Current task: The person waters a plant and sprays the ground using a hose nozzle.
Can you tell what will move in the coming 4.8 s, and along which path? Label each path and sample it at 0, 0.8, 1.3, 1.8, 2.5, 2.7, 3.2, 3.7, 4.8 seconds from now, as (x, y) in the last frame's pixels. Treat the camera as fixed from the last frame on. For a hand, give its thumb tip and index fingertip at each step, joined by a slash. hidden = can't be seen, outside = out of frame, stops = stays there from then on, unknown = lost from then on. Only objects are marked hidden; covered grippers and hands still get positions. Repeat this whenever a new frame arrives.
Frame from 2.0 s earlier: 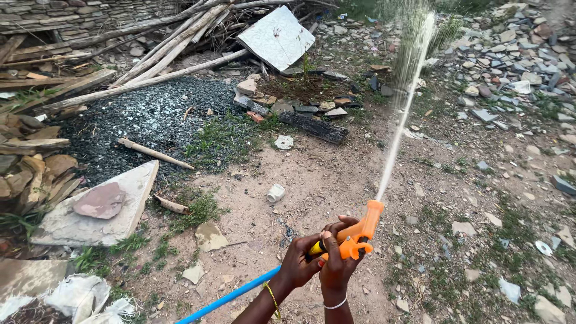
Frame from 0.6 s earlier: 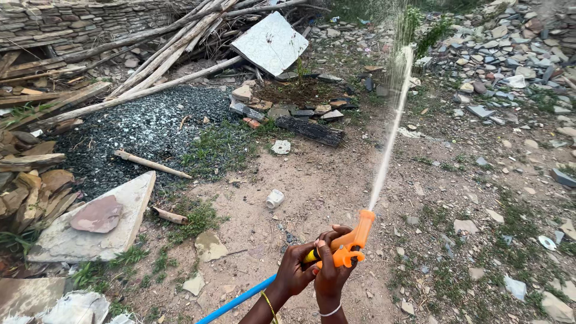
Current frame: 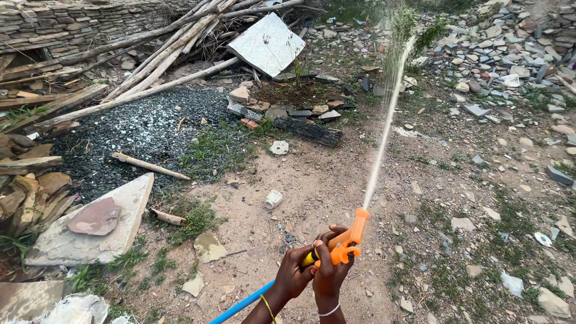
orange hose spray nozzle: (347, 240) (351, 240) (330, 232) (316, 232) (318, 236) (324, 237) (326, 245) (330, 242) (336, 246)
blue garden hose: (243, 303) (250, 310) outside (238, 323) outside outside outside outside outside
left hand: (319, 266)/(319, 256) (324, 269)/(324, 257) (307, 263)/(305, 248) (298, 262)/(294, 250) (294, 264)/(288, 248) (300, 265)/(294, 249) (306, 277)/(303, 270) (305, 272)/(302, 259) (310, 272)/(305, 262)
right hand: (318, 242)/(334, 227) (321, 245)/(336, 229) (308, 248)/(314, 225) (295, 251)/(299, 225) (294, 250)/(301, 227) (298, 251)/(309, 228) (303, 257)/(312, 235) (304, 257)/(313, 232) (312, 256)/(320, 231)

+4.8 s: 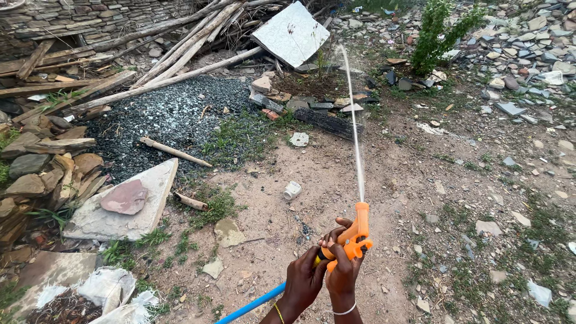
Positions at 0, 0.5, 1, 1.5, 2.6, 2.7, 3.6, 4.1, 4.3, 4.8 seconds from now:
orange hose spray nozzle: (355, 236) (346, 235) (337, 233) (343, 233) (336, 232) (341, 234) (350, 232) (334, 230) (327, 230) (323, 231)
blue garden hose: (252, 305) (264, 311) (261, 311) (256, 308) (264, 314) (267, 313) (244, 309) (246, 315) (244, 317) (251, 319)
left hand: (327, 260)/(323, 249) (321, 265)/(318, 255) (315, 265)/(313, 258) (319, 262)/(317, 251) (315, 265)/(312, 258) (321, 265)/(317, 261) (324, 257)/(319, 247) (311, 259)/(307, 253) (306, 262)/(302, 251) (305, 265)/(301, 257)
right hand: (331, 244)/(340, 220) (324, 244)/(331, 222) (317, 245)/(322, 223) (320, 242)/(328, 220) (316, 242)/(321, 221) (323, 242)/(327, 223) (328, 240)/(336, 217) (313, 240)/(319, 219) (307, 242)/(312, 219) (304, 244)/(307, 221)

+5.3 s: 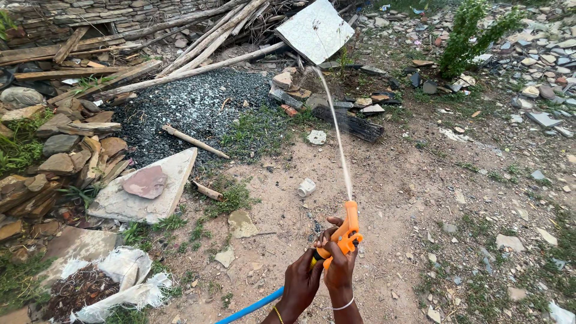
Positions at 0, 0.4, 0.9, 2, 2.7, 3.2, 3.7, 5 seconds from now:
orange hose spray nozzle: (347, 232) (347, 236) (355, 236) (366, 244) (374, 248) (375, 248) (383, 250) (355, 249)
blue garden hose: (252, 307) (260, 310) (238, 300) (246, 304) (251, 307) (256, 309) (247, 306) (266, 318)
left hand: (322, 261)/(318, 247) (323, 264)/(319, 257) (328, 258)/(322, 241) (337, 265)/(332, 248) (342, 270)/(339, 259) (344, 270)/(341, 259) (351, 270)/(347, 258) (329, 276)/(326, 268)
right hand: (325, 243)/(331, 220) (327, 245)/(332, 223) (332, 244)/(340, 220) (344, 248)/(354, 228) (350, 249)/(360, 233) (351, 250)/(362, 232) (358, 250)/(369, 233) (335, 252)/(342, 235)

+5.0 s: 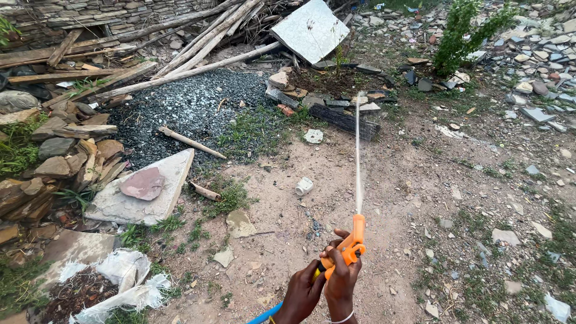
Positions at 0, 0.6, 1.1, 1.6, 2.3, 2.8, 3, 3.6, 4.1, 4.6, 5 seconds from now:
orange hose spray nozzle: (352, 246) (370, 249) (352, 245) (355, 246) (356, 245) (354, 242) (353, 243) (356, 246) (362, 245) (364, 244) (368, 244)
blue garden hose: (265, 316) (251, 309) (265, 317) (249, 313) (258, 314) (257, 315) (260, 314) (251, 318) outside outside outside
left hand: (326, 273)/(324, 265) (339, 272)/(334, 260) (327, 273)/(323, 266) (327, 272)/(322, 258) (329, 273)/(325, 265) (327, 271)/(324, 261) (326, 271)/(323, 264) (330, 273)/(326, 263) (337, 273)/(332, 264) (339, 270)/(333, 260) (343, 270)/(338, 259)
right hand: (332, 248)/(339, 232) (345, 251)/(356, 233) (331, 249)/(337, 233) (334, 250)/(340, 233) (334, 250)/(341, 233) (334, 247)/(339, 231) (333, 248)/(338, 232) (336, 250)/(341, 233) (344, 246)/(347, 234) (351, 243)/(350, 232) (351, 245)/(356, 232)

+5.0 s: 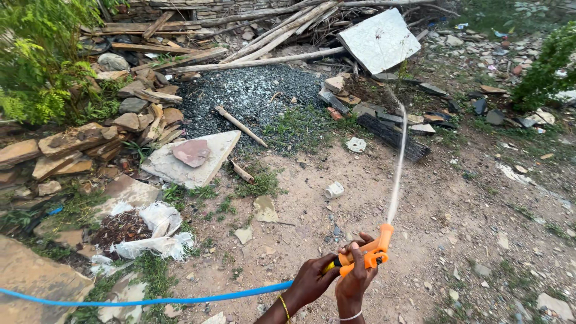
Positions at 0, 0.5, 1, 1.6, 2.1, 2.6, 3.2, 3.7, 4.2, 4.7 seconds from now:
orange hose spray nozzle: (373, 251) (337, 245) (212, 234) (85, 198) (86, 196) (80, 170) (82, 148) (59, 140) (11, 91) (9, 115)
blue garden hose: (153, 302) (88, 312) outside outside outside outside outside outside outside outside
left hand: (341, 269)/(340, 258) (311, 266)/(310, 253) (202, 246)/(201, 228) (99, 234)/(110, 222) (126, 233)/(101, 221) (105, 202)/(71, 186) (123, 190)/(109, 171) (97, 176)/(86, 160) (76, 164)/(74, 155) (88, 179)/(86, 166)
right hand: (355, 247)/(363, 236) (312, 246)/(337, 228) (174, 252)/(187, 218) (34, 246)/(50, 205) (62, 224)/(74, 204) (48, 194)/(54, 174) (52, 170)/(62, 150) (29, 163)/(35, 143) outside/(9, 96) outside/(11, 118)

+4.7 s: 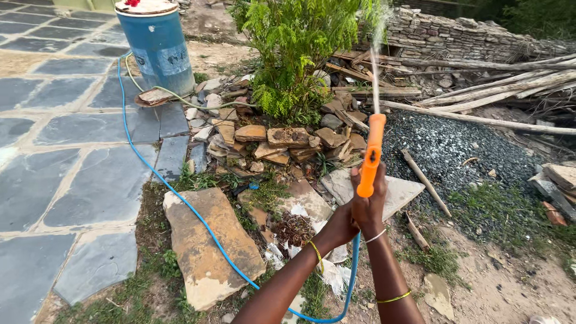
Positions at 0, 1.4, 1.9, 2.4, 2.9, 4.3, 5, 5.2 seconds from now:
orange hose spray nozzle: (372, 155) (267, 122) (277, 34) outside outside (289, 15) (326, 77) (321, 90)
blue garden hose: (187, 203) (139, 163) (125, 119) (114, 92) (108, 69) (256, 76) (295, 101) (296, 117)
left hand: (363, 221)/(364, 206) (274, 178)/(281, 168) (276, 108)/(281, 111) (280, 96)/(286, 96) (276, 81)/(280, 84) (272, 38)/(282, 20) (298, 106)/(301, 113) (298, 129)/(302, 127)
right hand: (355, 170)/(368, 157) (259, 135)/(269, 124) (259, 51)/(268, 44) outside outside (282, 30)/(290, 26) (310, 77)/(321, 76) (307, 92)/(318, 90)

